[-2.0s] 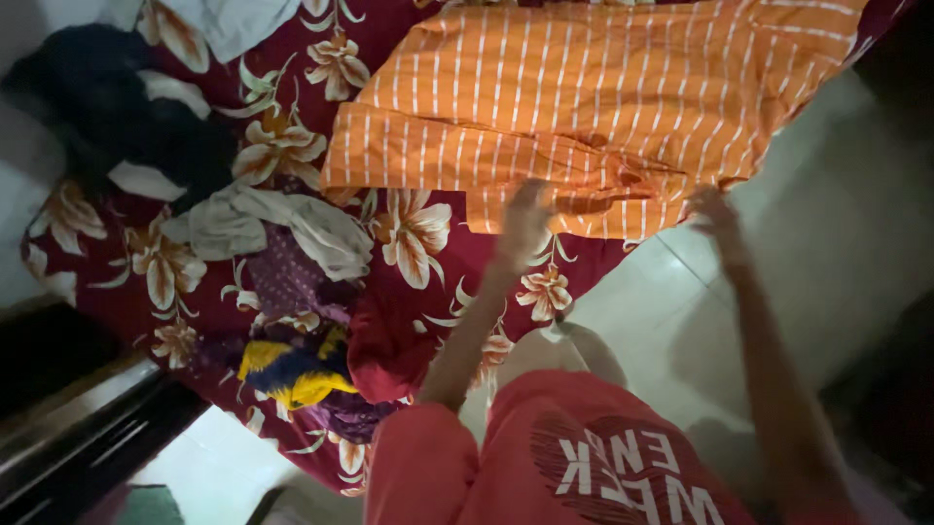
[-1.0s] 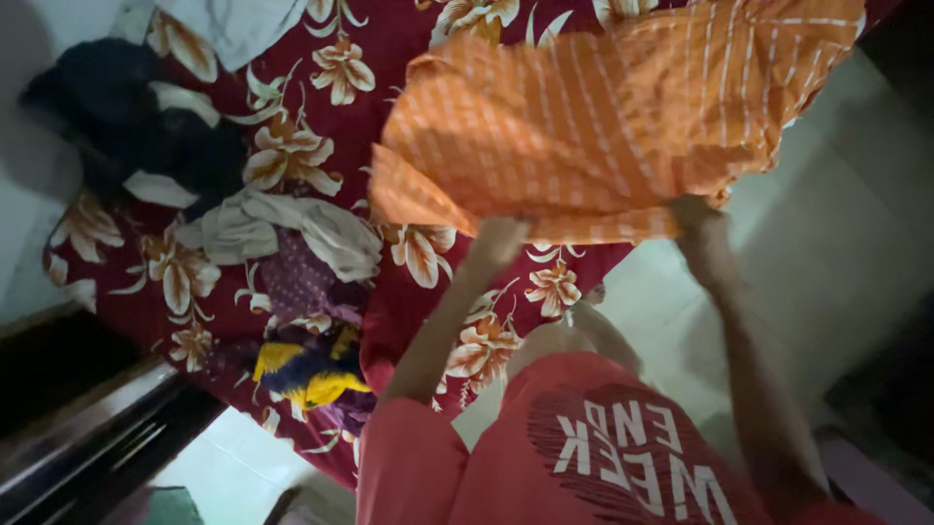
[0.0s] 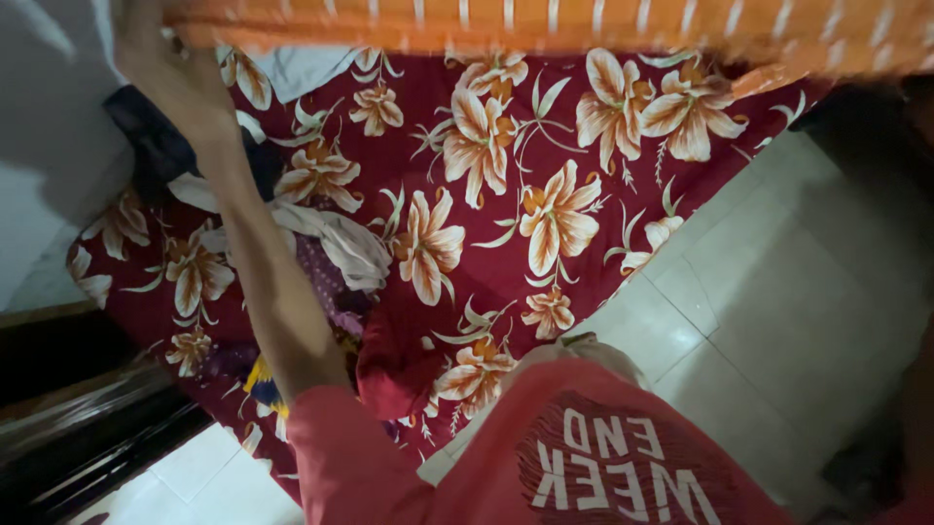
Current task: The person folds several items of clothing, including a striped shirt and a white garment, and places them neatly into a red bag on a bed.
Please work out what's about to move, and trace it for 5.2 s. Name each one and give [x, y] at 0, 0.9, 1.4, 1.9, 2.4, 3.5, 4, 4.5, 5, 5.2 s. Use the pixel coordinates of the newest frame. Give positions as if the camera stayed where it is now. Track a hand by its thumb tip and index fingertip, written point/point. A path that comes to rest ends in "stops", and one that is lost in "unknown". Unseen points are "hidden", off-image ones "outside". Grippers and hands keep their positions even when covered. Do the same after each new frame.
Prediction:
orange striped shirt: [569, 26] [552, 210] [530, 182] [523, 193] [526, 198] [538, 192] [538, 192] [516, 177] [512, 207] [523, 218]
white garment: [321, 241] [321, 241] [321, 241] [321, 241] [137, 219] [256, 344] stops
purple dotted garment: [324, 280] [324, 280] [324, 280] [324, 280] [209, 267] [378, 345] stops
left hand: [191, 21]/[180, 12] [342, 321]/[346, 310] [338, 232]/[328, 214] [370, 263]/[348, 255] [300, 270]/[265, 256] [360, 232]/[350, 217] [305, 199]/[270, 194] [337, 118]/[324, 100] [317, 204]/[314, 187] [311, 227]/[299, 224]
right hand: [786, 220]/[773, 202] [723, 314]/[708, 307] [712, 220]/[713, 215] [550, 254]/[548, 229] [554, 255]/[553, 225] [532, 245]/[538, 227] [500, 223]/[501, 209] [552, 115]/[553, 53] [545, 196]/[551, 172] [538, 240]/[529, 216]

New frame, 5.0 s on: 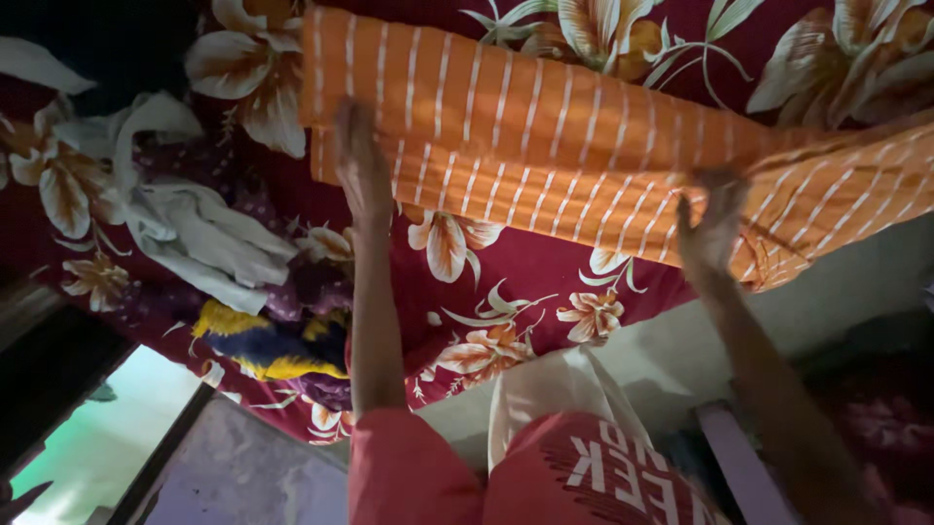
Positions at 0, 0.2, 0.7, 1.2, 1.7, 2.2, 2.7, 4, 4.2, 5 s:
orange striped shirt: [598, 160] [605, 176] [572, 188] [586, 195] [641, 194] [646, 197] [662, 219] [623, 208] [630, 207] [667, 203]
left hand: [360, 130]/[360, 103] [345, 162]/[324, 149] [300, 165]/[251, 141] [559, 215]/[537, 185] [825, 301]/[840, 286] [839, 293]/[837, 264] [853, 381]/[848, 361] [647, 220]/[654, 199] [651, 227]/[667, 203] [928, 144]/outside
right hand: [683, 196]/[712, 171] [644, 244]/[651, 217] [600, 249]/[594, 243] [727, 314]/[746, 297] [905, 332]/outside [910, 292]/outside [916, 394]/[909, 381] [890, 320]/[899, 312] [888, 331]/[901, 317] outside

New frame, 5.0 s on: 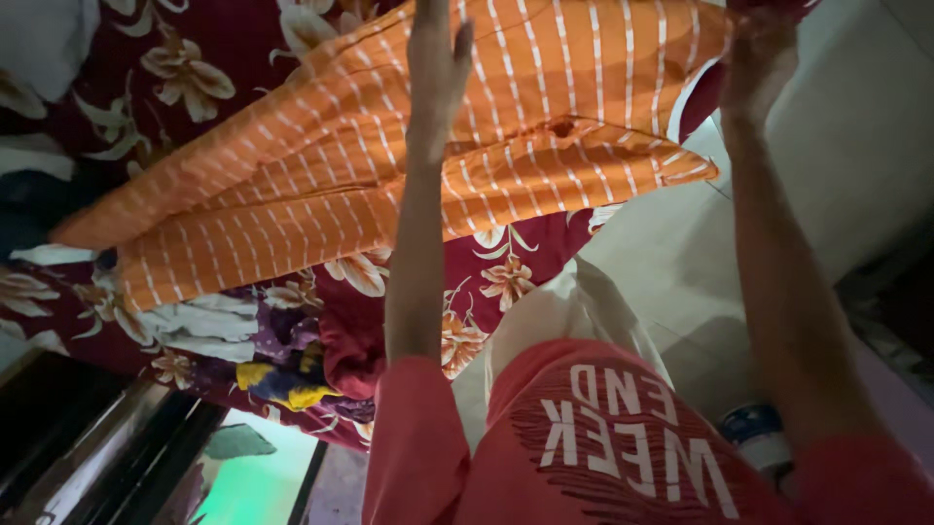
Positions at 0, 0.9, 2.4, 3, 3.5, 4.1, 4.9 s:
orange striped shirt: [452, 153] [399, 158] [423, 146] [458, 177] [466, 173] [460, 171] [436, 182]
left hand: [468, 13]/outside [347, 180]/[324, 166] [338, 79]/[317, 49] [403, 234]/[404, 219] [662, 109]/[664, 97] [684, 152]/[694, 113] [442, 233]/[441, 223]
right hand: [741, 28]/[746, 10] [572, 133]/[585, 117] outside [842, 81]/[867, 70] [779, 145]/[780, 134] [631, 181]/[673, 162] [685, 142]/[709, 94]

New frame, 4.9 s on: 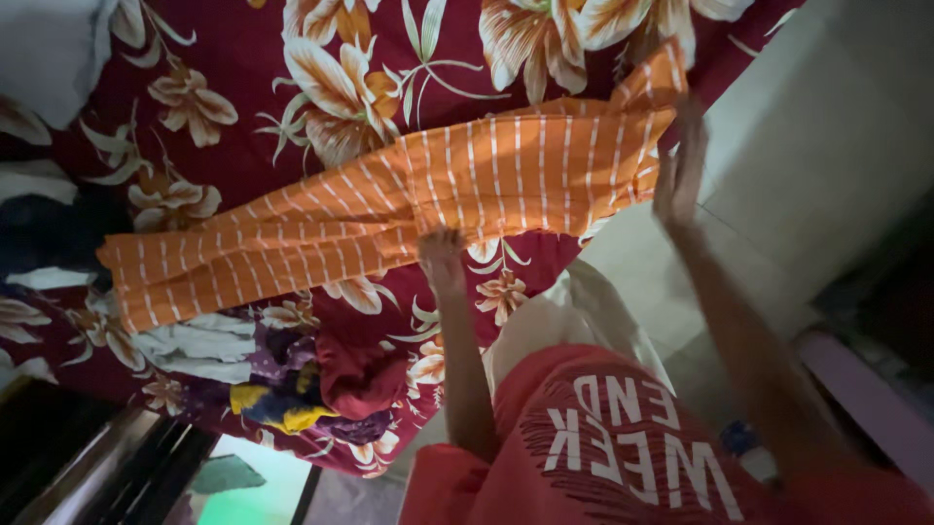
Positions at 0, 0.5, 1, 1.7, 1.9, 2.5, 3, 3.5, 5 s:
orange striped shirt: [423, 197] [408, 206] [359, 209] [359, 209] [359, 209] [340, 195] [299, 203] [340, 182] [544, 161]
left hand: [430, 245]/[428, 235] [404, 225]/[398, 223] [432, 222]/[400, 202] [305, 348]/[275, 341] [243, 340]/[220, 331] [79, 257]/[64, 246] outside [35, 302]/[40, 310] [461, 276]/[439, 242]
right hand: [659, 149]/[678, 103] [690, 97]/[676, 93] [547, 236]/[536, 206] [474, 299]/[462, 273] [416, 293]/[398, 267] [272, 272]/[238, 246] [263, 285]/[218, 277] [251, 312]/[239, 291] [476, 270]/[457, 236]

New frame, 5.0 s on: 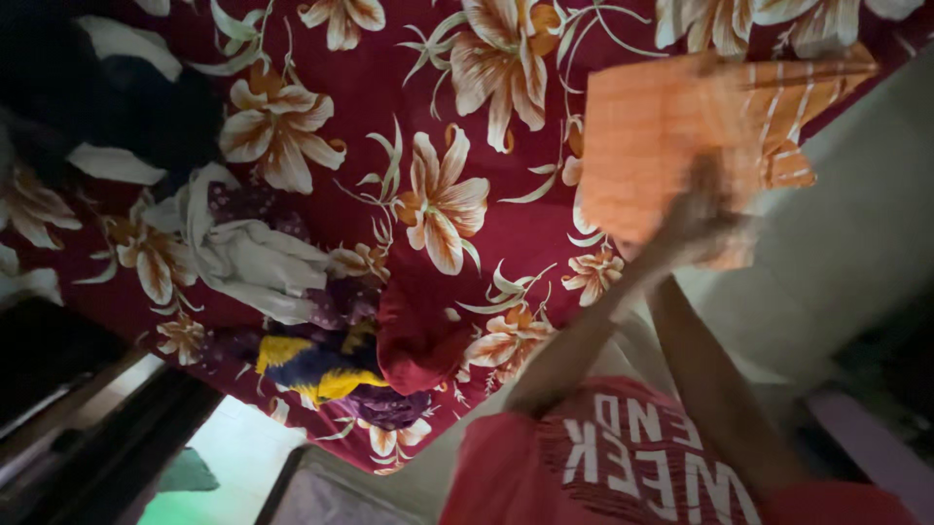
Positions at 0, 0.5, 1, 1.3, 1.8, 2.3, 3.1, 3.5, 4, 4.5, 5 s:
orange striped shirt: [686, 146] [728, 107] [872, 21] outside outside outside outside outside outside outside outside
left hand: [647, 202]/[629, 167] [670, 146]/[638, 120] outside outside unknown
right hand: [648, 208]/[627, 177] [732, 211]/[680, 197] [918, 143]/[854, 116] outside outside unknown

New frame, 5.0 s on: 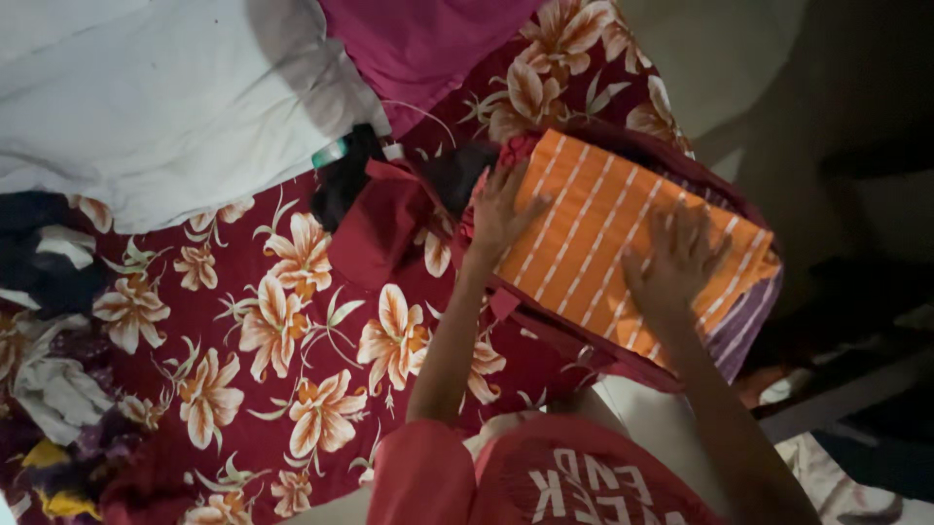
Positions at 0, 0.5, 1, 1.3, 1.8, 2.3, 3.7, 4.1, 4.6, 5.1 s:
orange striped shirt: [628, 248] [616, 234] [524, 304] [524, 304] hidden hidden hidden hidden hidden hidden
white garment: [58, 391] [58, 391] [58, 391] [58, 391] [58, 391] [58, 391] outside outside [434, 523] outside
left hand: [545, 197]/[522, 161] [529, 191]/[502, 160] [397, 371]/[364, 354] [352, 491]/[331, 483] outside outside outside outside outside [244, 521]/[250, 510]
right hand: [625, 246]/[657, 209] [605, 231]/[632, 194] [481, 303]/[501, 263] [379, 505]/[362, 474] outside outside outside outside outside outside

